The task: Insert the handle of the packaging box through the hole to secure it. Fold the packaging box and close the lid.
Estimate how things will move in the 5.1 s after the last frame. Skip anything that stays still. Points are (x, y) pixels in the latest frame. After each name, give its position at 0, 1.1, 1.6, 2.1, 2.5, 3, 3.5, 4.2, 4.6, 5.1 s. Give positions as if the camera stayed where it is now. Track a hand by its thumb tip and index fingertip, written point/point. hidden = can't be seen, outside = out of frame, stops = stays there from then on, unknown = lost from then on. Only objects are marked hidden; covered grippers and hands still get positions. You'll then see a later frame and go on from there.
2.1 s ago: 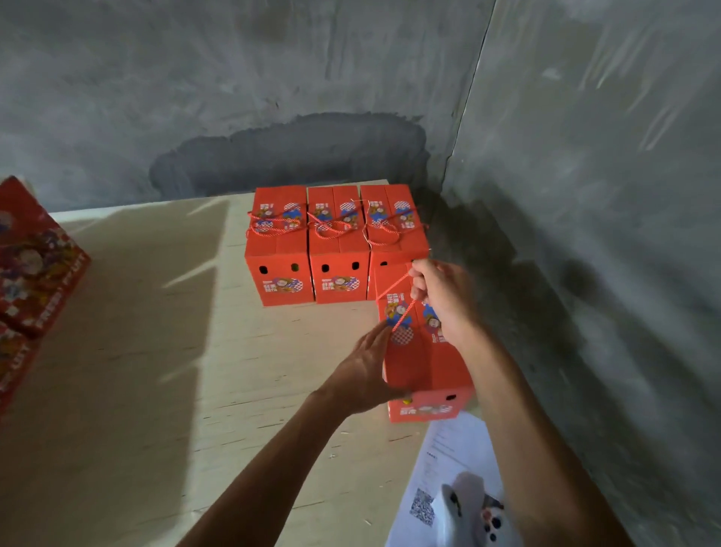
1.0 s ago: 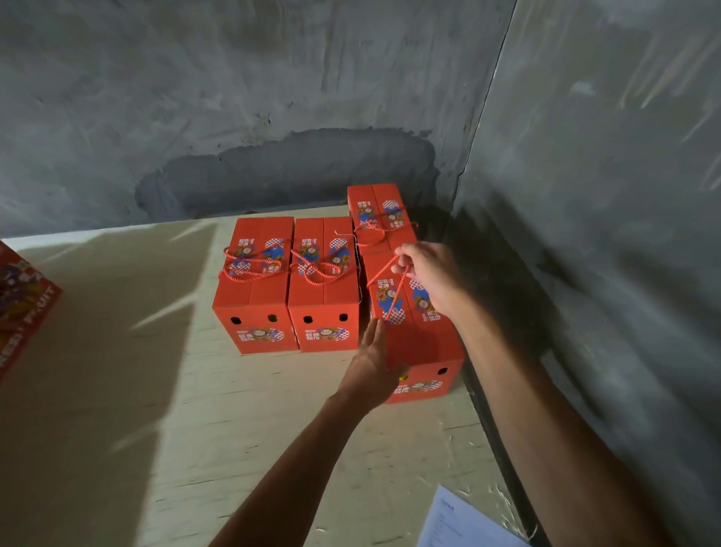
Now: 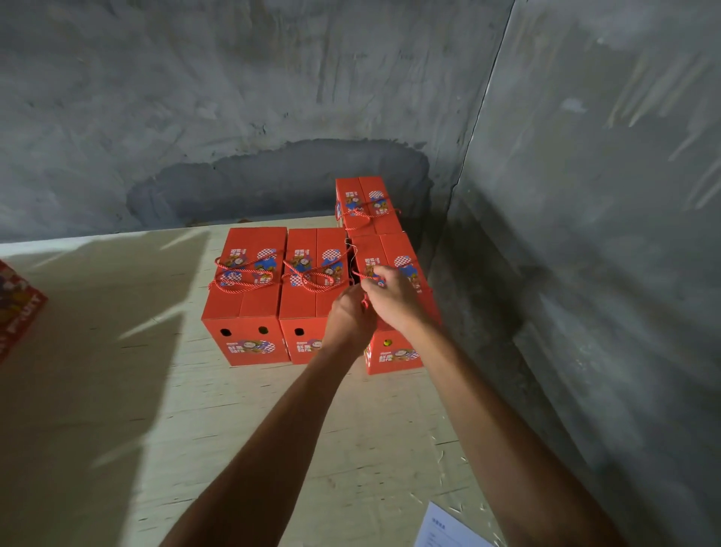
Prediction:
left hand: (364, 305)/(370, 298) outside outside outside outside outside outside outside outside outside
right hand: (364, 278)/(372, 267) outside outside outside outside outside (168, 534)/outside (216, 546)/outside outside/(228, 546) outside/(244, 545)

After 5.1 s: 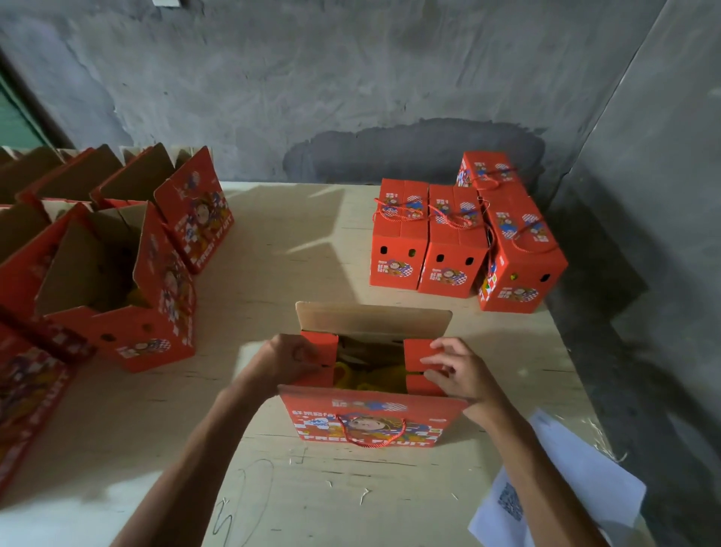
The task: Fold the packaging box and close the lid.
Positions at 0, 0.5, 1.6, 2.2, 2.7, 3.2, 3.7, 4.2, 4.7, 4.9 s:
left hand: (316, 374)/(315, 360) (284, 291)/(317, 348) (327, 364)/(323, 334) (312, 359)/(317, 330) (320, 366)/(314, 349) (331, 361)/(319, 332) (329, 361)/(328, 346) (327, 359)/(331, 354) (271, 347)/(299, 363) (278, 362)/(306, 384)
right hand: (430, 375)/(427, 364) (454, 309)/(450, 328) (421, 374)/(435, 344) (423, 373)/(435, 348) (428, 374)/(432, 351) (433, 370)/(432, 354) (434, 372)/(434, 356) (425, 371)/(434, 358) (435, 374)/(441, 361) (466, 363)/(444, 375)

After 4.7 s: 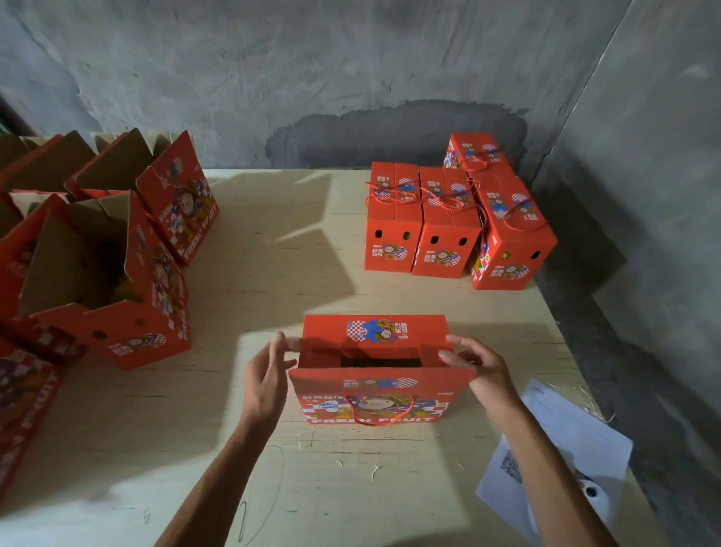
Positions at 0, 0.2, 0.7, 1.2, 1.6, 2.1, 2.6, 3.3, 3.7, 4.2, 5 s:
left hand: (279, 334)/(306, 349) (289, 348)/(318, 368) (322, 341)/(319, 354) (355, 386)/(332, 339) (356, 390)/(331, 343) (347, 366)/(334, 348) (369, 354)/(370, 345) (380, 349)/(381, 350) (384, 349)/(399, 338) (324, 345)/(302, 333) (318, 346)/(308, 364)
right hand: (441, 352)/(445, 340) (472, 339)/(449, 352) (452, 343)/(447, 377) (432, 332)/(442, 343) (425, 353)/(428, 347) (425, 348)/(427, 352) (426, 346)/(426, 349) (424, 343)/(424, 348) (421, 341)/(420, 349) (425, 342)/(440, 330) (428, 340)/(452, 350)

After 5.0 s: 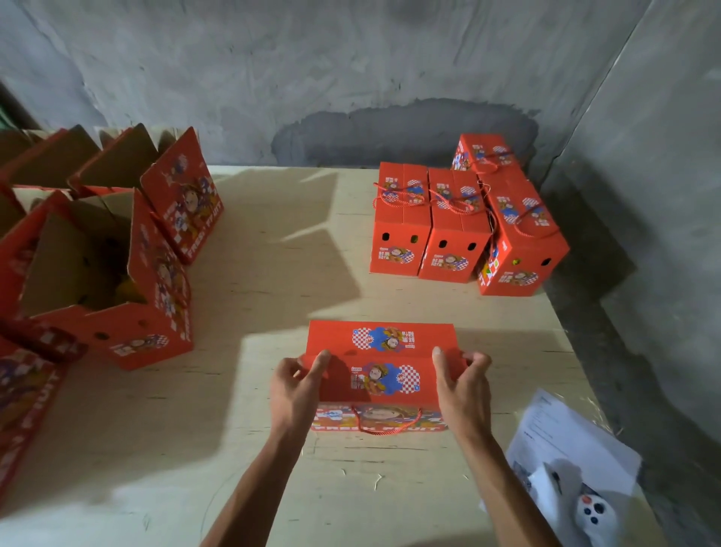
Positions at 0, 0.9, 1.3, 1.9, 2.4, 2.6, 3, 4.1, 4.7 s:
left hand: (324, 353)/(314, 371) (323, 351)/(334, 355) (356, 358)/(359, 352) (352, 350)/(318, 321) (340, 349)/(325, 333) (338, 348)/(324, 332) (314, 349)/(327, 347) (340, 350)/(330, 348) (337, 335)/(314, 349)
right hand: (438, 350)/(462, 360) (453, 348)/(458, 359) (452, 347)/(459, 359) (451, 346)/(461, 358) (450, 347)/(456, 353) (449, 347)/(456, 354) (461, 350)/(451, 352) (430, 351)/(443, 352) (427, 348)/(456, 340)

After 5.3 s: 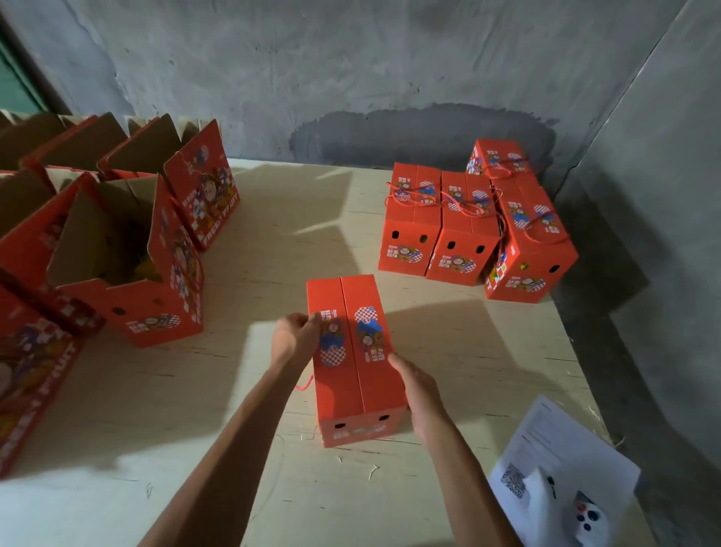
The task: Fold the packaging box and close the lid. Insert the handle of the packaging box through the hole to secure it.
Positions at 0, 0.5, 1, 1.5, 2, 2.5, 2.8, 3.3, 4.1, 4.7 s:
red fruit gift box: (355, 359) (354, 366) (360, 349) (438, 326) (472, 323) (470, 298) (474, 283) (473, 255) (471, 234) (476, 237)
left hand: (316, 315)/(317, 335) (340, 265)/(354, 291) (319, 314)/(320, 301) (419, 312)/(410, 287) (482, 348)/(449, 285) (475, 333)/(450, 276) (481, 314)/(456, 263) (485, 277)/(459, 236) (475, 257)/(461, 217) (331, 256)/(314, 243)
right hand: (385, 355)/(384, 363) (340, 302)/(336, 311) (358, 237)/(358, 237) (447, 219)/(449, 210) (501, 217)/(501, 212) (500, 221)/(497, 216) (508, 215)/(506, 209) (509, 201)/(507, 195) (524, 194)/(514, 200) (376, 218)/(381, 228)

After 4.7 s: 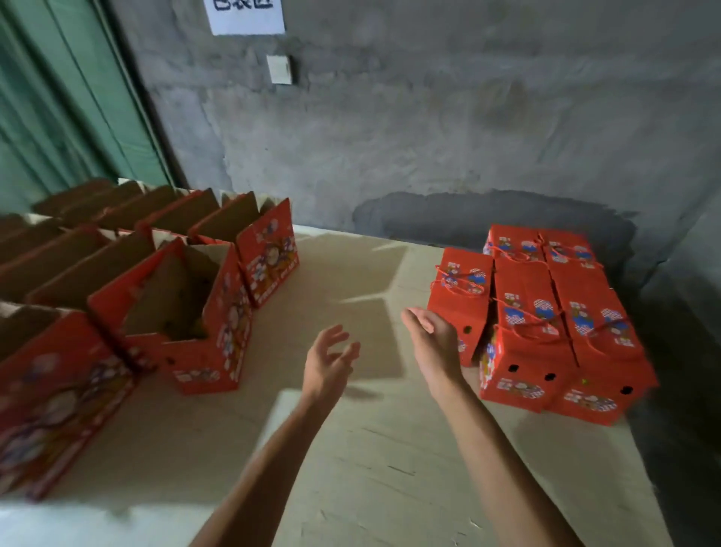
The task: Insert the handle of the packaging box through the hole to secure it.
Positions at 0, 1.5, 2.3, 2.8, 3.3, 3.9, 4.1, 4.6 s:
red fruit gift box: (191, 318) (223, 329) (361, 371) (396, 418) (396, 437) (397, 442) (395, 445) (392, 439)
left hand: (356, 345)/(343, 328) (217, 318)/(211, 323) (323, 382)/(328, 381) (327, 416)/(338, 419) (370, 439)/(357, 437) (349, 497)/(343, 489) (346, 511)/(344, 495) (269, 421)/(265, 420)
right hand: (405, 314)/(408, 326) (236, 313)/(234, 304) (361, 373)/(377, 369) (374, 429)/(405, 448) (384, 417)/(401, 460) (433, 470)/(437, 463) (470, 481)/(500, 448) (481, 448)/(465, 431)

